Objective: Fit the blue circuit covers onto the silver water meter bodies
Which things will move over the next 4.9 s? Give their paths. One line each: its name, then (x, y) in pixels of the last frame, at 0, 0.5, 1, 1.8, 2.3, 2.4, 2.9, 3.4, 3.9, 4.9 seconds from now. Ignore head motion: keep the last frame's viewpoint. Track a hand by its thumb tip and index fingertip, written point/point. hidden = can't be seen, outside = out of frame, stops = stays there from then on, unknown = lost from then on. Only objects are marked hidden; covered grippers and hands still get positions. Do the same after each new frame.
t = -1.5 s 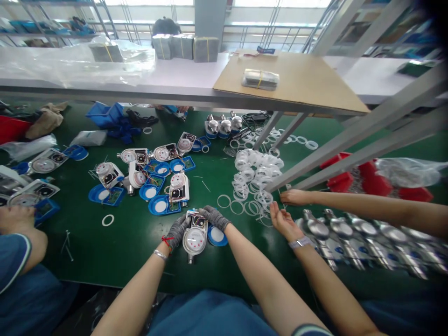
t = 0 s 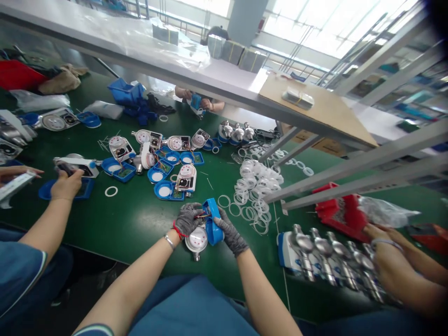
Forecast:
silver water meter body: (197, 234) (195, 233) (195, 234) (194, 235) (193, 239) (192, 240) (191, 229) (196, 235) (198, 235) (257, 240)
blue circuit cover: (213, 221) (207, 220) (203, 219) (198, 222) (192, 223) (190, 224) (190, 222) (195, 235) (200, 236) (254, 260)
left hand: (203, 220)/(205, 213) (196, 219)/(195, 215) (194, 216)/(195, 213) (190, 216)/(191, 215) (186, 216)/(188, 214) (186, 216)/(188, 212) (186, 222)/(181, 212) (191, 229)/(184, 215) (196, 214)/(206, 208) (270, 283)/(263, 245)
right hand: (216, 219)/(216, 204) (212, 218)/(211, 207) (205, 219)/(208, 207) (199, 222)/(206, 207) (185, 231)/(197, 210) (184, 233)/(195, 211) (187, 234)/(191, 215) (205, 207)/(199, 216) (202, 264)/(217, 221) (268, 264)/(248, 267)

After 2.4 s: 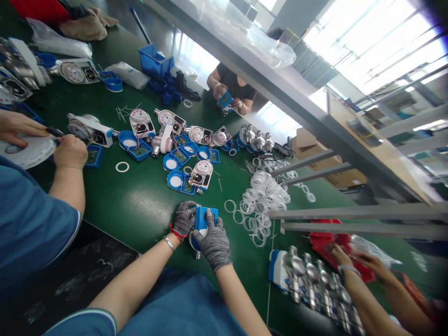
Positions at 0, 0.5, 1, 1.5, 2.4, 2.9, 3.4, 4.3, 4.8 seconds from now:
silver water meter body: (197, 238) (201, 228) (208, 237) (226, 245) (273, 260) (250, 263) (271, 267) stops
blue circuit cover: (205, 224) (204, 221) (210, 237) (232, 248) (272, 283) (245, 280) (258, 272) (262, 269) (262, 269)
silver water meter body: (202, 175) (202, 175) (202, 175) (202, 175) (202, 175) (202, 175) (202, 175) (207, 205) (206, 221)
blue circuit cover: (181, 183) (181, 183) (181, 183) (181, 183) (181, 183) (181, 183) (181, 183) (202, 228) (225, 222)
left hand: (197, 213)/(200, 209) (200, 221)/(193, 208) (207, 231)/(199, 213) (234, 225)/(237, 218) (290, 311)/(286, 270) (250, 272)/(243, 259) unknown
right hand: (195, 231)/(209, 211) (197, 233)/(204, 214) (225, 212)/(216, 219) (232, 279)/(256, 239) (277, 285)/(256, 282) (263, 274)/(254, 263) (289, 277)/(287, 273) (217, 260)/(216, 255) (237, 236)/(233, 230)

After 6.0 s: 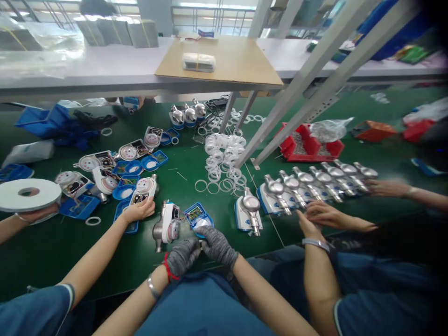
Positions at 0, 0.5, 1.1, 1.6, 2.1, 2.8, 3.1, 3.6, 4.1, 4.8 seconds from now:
silver water meter body: (167, 225) (167, 225) (166, 222) (168, 219) (177, 225) stops
blue circuit cover: (199, 221) (202, 222) (195, 222) (195, 222) (195, 222) (195, 222) (195, 222) (191, 209) stops
small white ring: (200, 233) (198, 217) (197, 198) (182, 203) hidden hidden hidden hidden hidden hidden
left hand: (148, 208)/(155, 211) (172, 181)/(175, 184) (177, 206)/(175, 201) (174, 214)/(175, 204) (171, 213)/(172, 211) (96, 220)/(104, 214) (41, 240)/(55, 238) (47, 244)/(56, 255) (8, 233)/(34, 237) (163, 229)/(162, 226)
right hand: (203, 241)/(196, 230) (204, 217)/(199, 211) (201, 199)/(201, 197) (184, 202)/(184, 203) (183, 205)/(186, 203) (253, 204)/(237, 214) (305, 224)/(301, 224) (186, 212)/(187, 218) (178, 223)/(180, 229) (189, 214)/(192, 214)

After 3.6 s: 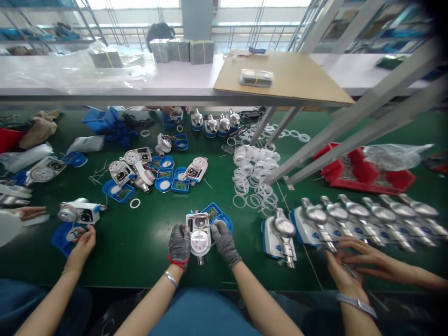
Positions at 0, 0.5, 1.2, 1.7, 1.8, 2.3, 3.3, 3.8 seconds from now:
blue circuit cover: (219, 220) (217, 222) (216, 222) (224, 222) (221, 224) (215, 228) (204, 229) (201, 230)
left hand: (93, 226)/(98, 237) (74, 211)/(88, 218) (188, 234)/(187, 231) (206, 224)/(202, 213) (204, 223)/(201, 214) (199, 223)/(196, 217) (193, 227)/(192, 224) (189, 232)/(190, 227)
right hand: (213, 222)/(213, 228) (203, 232)/(203, 238) (215, 224)/(217, 226) (228, 218)/(224, 221) (227, 221)/(221, 218) (218, 220)/(212, 215) (202, 224)/(205, 214) (197, 227)/(203, 214)

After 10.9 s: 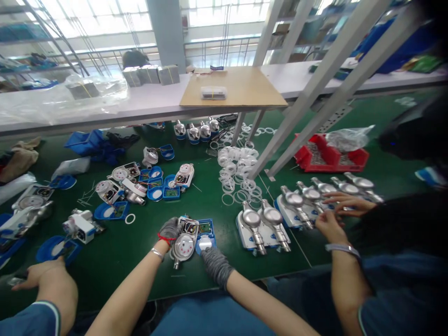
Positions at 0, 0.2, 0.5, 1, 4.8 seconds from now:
silver water meter body: (185, 240) (183, 237) (177, 237) (175, 236) (186, 240)
blue circuit cover: (205, 237) (210, 239) (209, 239) (208, 237) (206, 226)
left hand: (186, 221)/(183, 223) (186, 219)/(180, 218) (191, 236)/(189, 229) (200, 245)/(199, 257) (72, 241)/(77, 238)
right hand: (206, 261)/(203, 254) (214, 255)/(212, 255) (215, 260)/(212, 253) (203, 257)/(201, 249) (210, 223)/(213, 220)

